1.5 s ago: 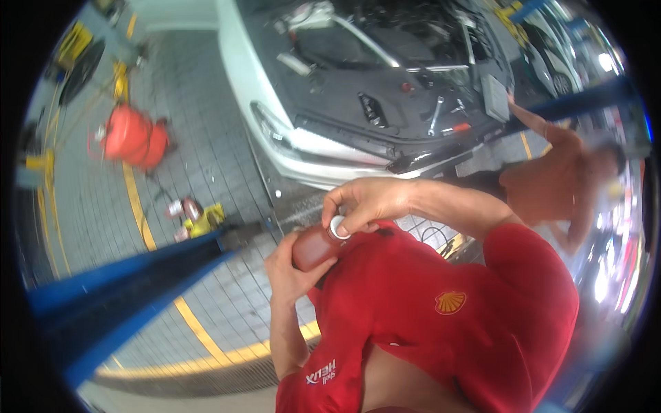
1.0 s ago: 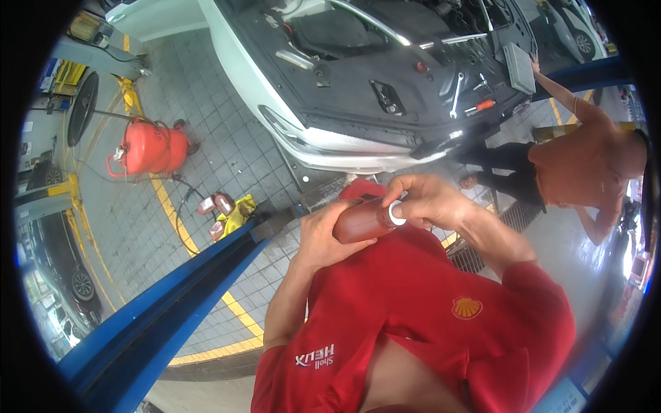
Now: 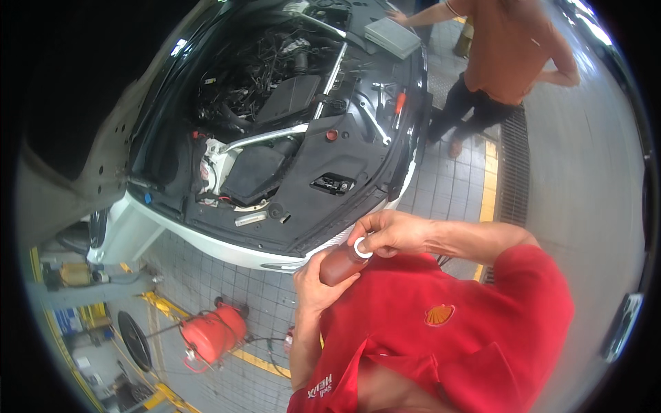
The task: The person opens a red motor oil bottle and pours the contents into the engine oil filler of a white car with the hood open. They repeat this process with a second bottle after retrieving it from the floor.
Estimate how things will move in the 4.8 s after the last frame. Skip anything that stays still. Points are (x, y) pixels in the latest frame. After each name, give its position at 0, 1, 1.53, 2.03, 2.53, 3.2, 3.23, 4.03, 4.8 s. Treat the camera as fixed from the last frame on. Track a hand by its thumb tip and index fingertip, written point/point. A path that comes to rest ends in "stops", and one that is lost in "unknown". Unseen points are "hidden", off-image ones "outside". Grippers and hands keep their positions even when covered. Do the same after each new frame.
red motor oil bottle: (342, 264) (275, 237) (279, 240) (285, 238) (286, 237) (285, 237) (286, 237) (288, 239) (292, 246)
white round bottle seal: (362, 248) (275, 212) (278, 207) (285, 205) (285, 205) (284, 206) (284, 206) (287, 207) (294, 226)
left hand: (358, 274)/(333, 246) (287, 254)/(264, 230) (290, 252)/(268, 235) (297, 251)/(275, 233) (298, 249)/(275, 233) (297, 251)/(275, 233) (297, 251)/(275, 233) (300, 251)/(276, 233) (307, 263)/(278, 234)
right hand: (359, 248)/(351, 246) (281, 224)/(271, 217) (285, 209)/(279, 206) (290, 211)/(289, 205) (293, 209)/(287, 204) (293, 214)/(285, 207) (293, 213)/(286, 207) (298, 212)/(289, 209) (302, 216)/(309, 223)

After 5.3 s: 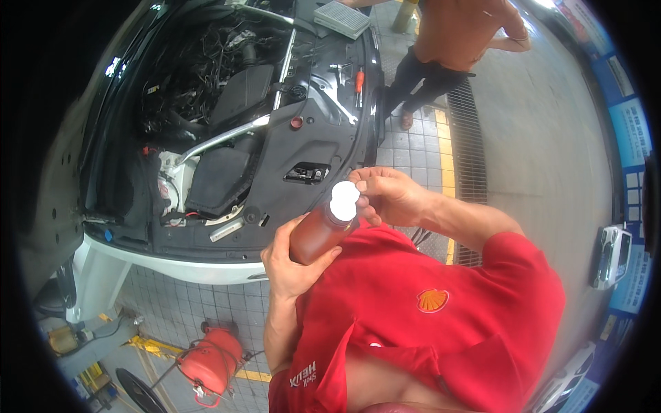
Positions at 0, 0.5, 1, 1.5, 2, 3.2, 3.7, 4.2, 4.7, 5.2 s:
red motor oil bottle: (320, 231) (306, 238) (299, 233) (291, 232) (288, 230) (304, 249) (297, 242) (294, 232) (280, 234) (277, 244)
left hand: (338, 248)/(305, 217) (324, 252)/(285, 220) (315, 244)/(281, 218) (309, 241)/(275, 218) (308, 240)/(271, 220) (324, 266)/(292, 233) (315, 257)/(283, 231) (314, 243)/(280, 222) (303, 247)/(261, 226) (297, 250)/(259, 228)
right hand: (356, 183)/(353, 192) (429, 164)/(429, 164) (327, 213)/(320, 203) (321, 210)/(314, 195) (315, 207)/(311, 191) (327, 249)/(314, 243) (311, 231)/(298, 230) (300, 203)/(287, 208) (310, 224)/(292, 213) (298, 236)/(291, 228)

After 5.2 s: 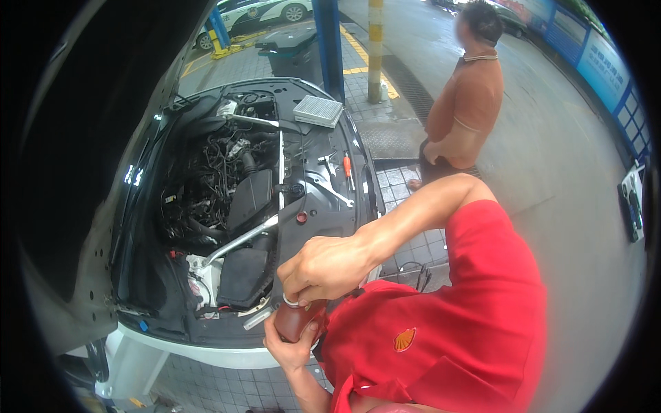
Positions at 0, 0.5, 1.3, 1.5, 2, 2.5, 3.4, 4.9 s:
red motor oil bottle: (299, 319) (306, 326) (313, 314) (314, 312) (308, 308) (310, 304) (310, 312) (246, 226)
left hand: (316, 321)/(282, 309) (313, 335)/(282, 307) (325, 335)/(291, 304) (328, 331)/(293, 300) (327, 322)/(292, 299) (329, 314)/(297, 296) (325, 326)/(292, 302) (193, 280)/(201, 271)
right hand: (307, 305)/(302, 301) (300, 318)/(294, 311) (334, 229)/(329, 229) (382, 251)/(372, 243) (316, 289)/(319, 280) (334, 288)/(331, 269) (331, 260)/(325, 250) (261, 257)/(240, 198)

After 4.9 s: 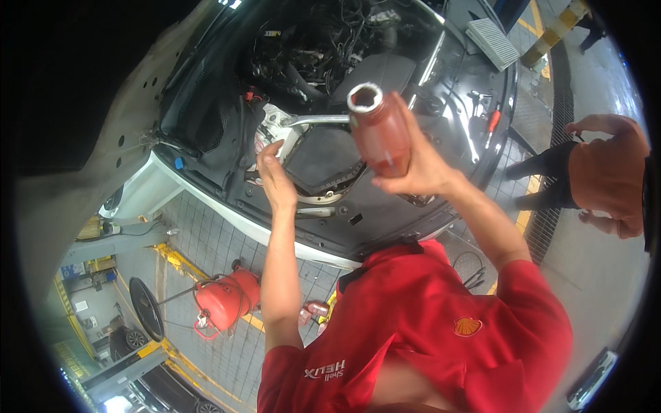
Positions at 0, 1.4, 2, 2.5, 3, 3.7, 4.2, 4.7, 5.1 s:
red motor oil bottle: (380, 134) (322, 21) (318, 23) (316, 24) (315, 24) (318, 24) (320, 24) stops
left hand: (266, 155)/(279, 142) (250, 105)/(229, 105) stops
right hand: (378, 184)/(391, 94) (331, 38)/(325, 3) (328, 39)/(321, 5) (327, 38)/(317, 7) (326, 39)/(316, 7) (329, 39)/(321, 7) (331, 39)/(322, 7) stops

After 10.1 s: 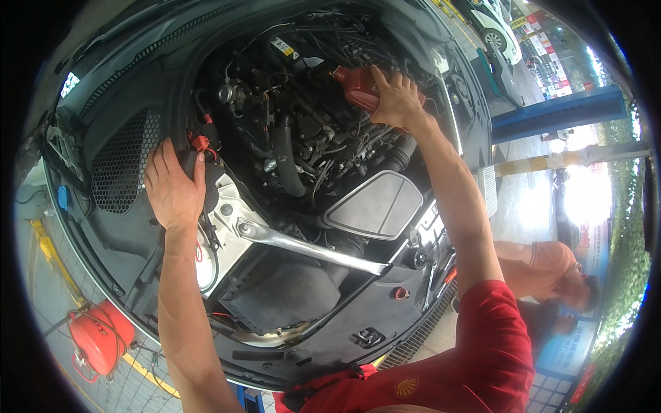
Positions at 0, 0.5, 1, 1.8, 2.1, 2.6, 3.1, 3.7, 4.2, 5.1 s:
red motor oil bottle: (366, 89) (360, 88) (356, 86) (351, 79) (347, 73) (342, 67) (345, 60) (343, 53) (346, 48) (345, 45)
right hand: (375, 117)/(375, 65) (372, 116)/(368, 65) (366, 115)/(361, 64) (367, 104)/(351, 57) (372, 92)/(343, 52) (372, 75)/(333, 49) (373, 68)/(333, 44) (359, 58)/(324, 40) (350, 54)/(325, 40) (343, 51)/(321, 41)

